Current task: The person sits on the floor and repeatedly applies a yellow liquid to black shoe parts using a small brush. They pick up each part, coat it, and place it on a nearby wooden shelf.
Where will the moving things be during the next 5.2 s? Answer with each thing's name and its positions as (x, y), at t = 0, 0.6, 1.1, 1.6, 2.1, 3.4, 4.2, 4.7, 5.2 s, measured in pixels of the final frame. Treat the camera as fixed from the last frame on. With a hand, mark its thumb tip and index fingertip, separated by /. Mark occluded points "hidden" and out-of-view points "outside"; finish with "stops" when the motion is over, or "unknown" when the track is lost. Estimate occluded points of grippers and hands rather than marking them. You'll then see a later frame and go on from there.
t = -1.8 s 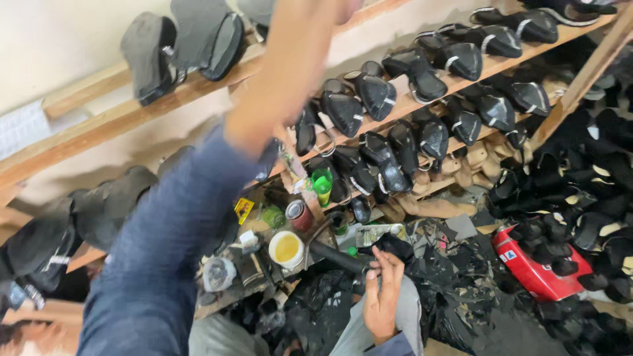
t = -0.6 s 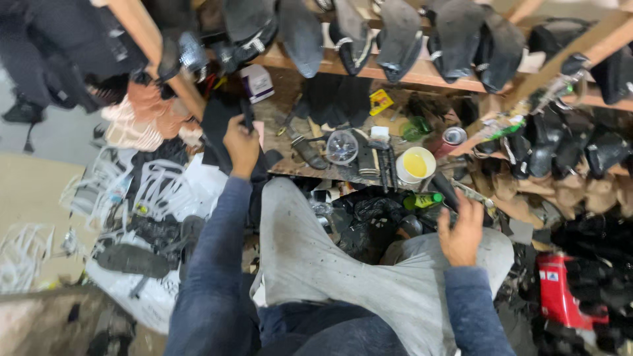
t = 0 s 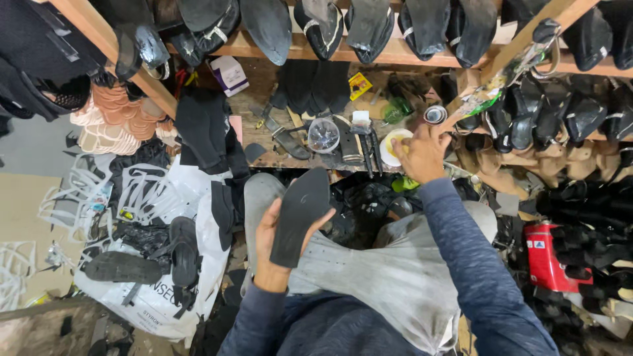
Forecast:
black pointed shoe sole: (301, 213) (380, 164) (376, 165) (356, 158) (338, 212) (314, 201) (341, 188) (352, 177) (348, 173)
left hand: (280, 200)/(301, 180) (351, 154)/(374, 126) (346, 156)/(368, 142) (325, 148)/(351, 123) (321, 178)/(360, 160) (289, 189)/(318, 158) (313, 174)/(345, 141) (321, 166)/(350, 128) (321, 166)/(342, 125)
right hand: (390, 147)/(404, 150) (385, 226)/(375, 191) (387, 220)/(362, 192) (374, 247)/(344, 226) (399, 207)/(406, 150) (397, 183)/(389, 166) (386, 199)/(379, 176) (394, 204)/(373, 173) (391, 211)/(358, 186)

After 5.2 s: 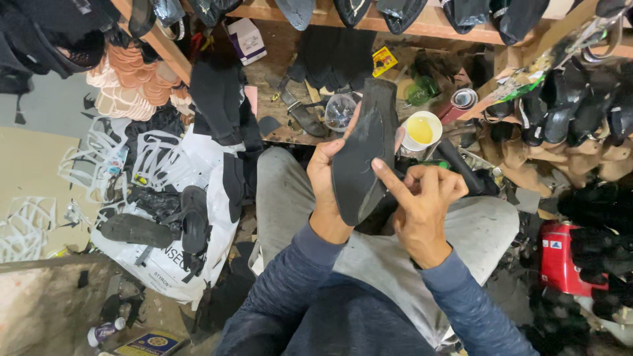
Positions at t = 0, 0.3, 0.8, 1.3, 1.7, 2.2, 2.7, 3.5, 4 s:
black pointed shoe sole: (365, 153) (354, 151) (354, 182) (347, 191) (356, 185) (359, 171) (355, 171) (357, 183) (348, 181)
left hand: (337, 144)/(363, 100) (322, 136)/(341, 97) (322, 158)/(355, 136) (312, 178)/(361, 149) (323, 176)/(349, 159) (324, 169)/(351, 144) (325, 156)/(359, 132) (313, 153)/(357, 140) (323, 166)/(349, 155)
right hand: (407, 197)/(375, 168) (376, 231)/(346, 211) (404, 188)/(412, 132) (431, 171)/(415, 149) (405, 193)/(383, 175) (388, 213)/(364, 192) (387, 197)/(348, 185) (392, 195)/(348, 173) (389, 212)/(346, 192)

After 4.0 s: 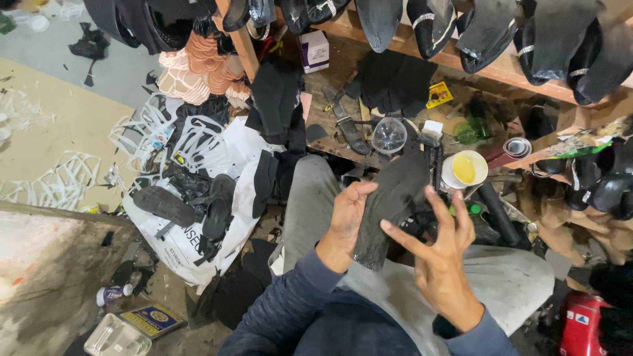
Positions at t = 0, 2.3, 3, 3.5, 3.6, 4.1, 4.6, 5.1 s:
black pointed shoe sole: (390, 203) outside hidden hidden hidden hidden hidden hidden
black pointed shoe sole: (275, 96) hidden (275, 87) (283, 88) (329, 138) (371, 216) (446, 185) (463, 162)
left hand: (372, 184)/(400, 178) (481, 210)/(497, 203) (292, 107)/(271, 91) (294, 110)/(268, 85) (320, 143)/(312, 119) (356, 216)/(378, 194) (415, 175)/(446, 143) (425, 157)/(458, 119)
right hand: (430, 242)/(393, 214) (529, 224)/(549, 209) (427, 189)/(439, 157) (447, 197)/(466, 167) (455, 191)/(478, 165) (450, 170)/(465, 174) (460, 218)/(470, 187) (457, 231)/(446, 202)

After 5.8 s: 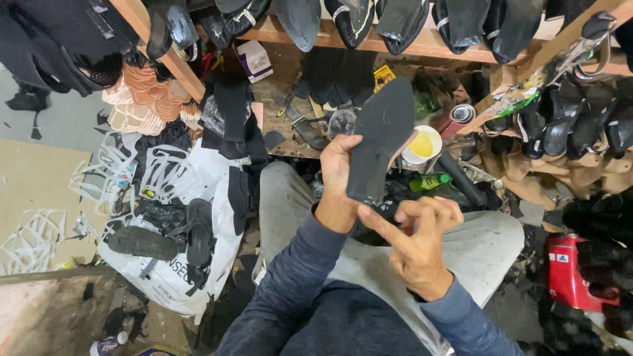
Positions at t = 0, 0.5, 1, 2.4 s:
black pointed shoe sole: (381, 136) (345, 177) (347, 209) (342, 200)
left hand: (355, 139)/(384, 114) (327, 136)/(347, 122) (344, 178)/(392, 147) (322, 178)/(353, 155)
right hand: (399, 222)/(365, 199) (382, 228)/(397, 153) (426, 186)/(416, 151) (402, 145)/(419, 146)

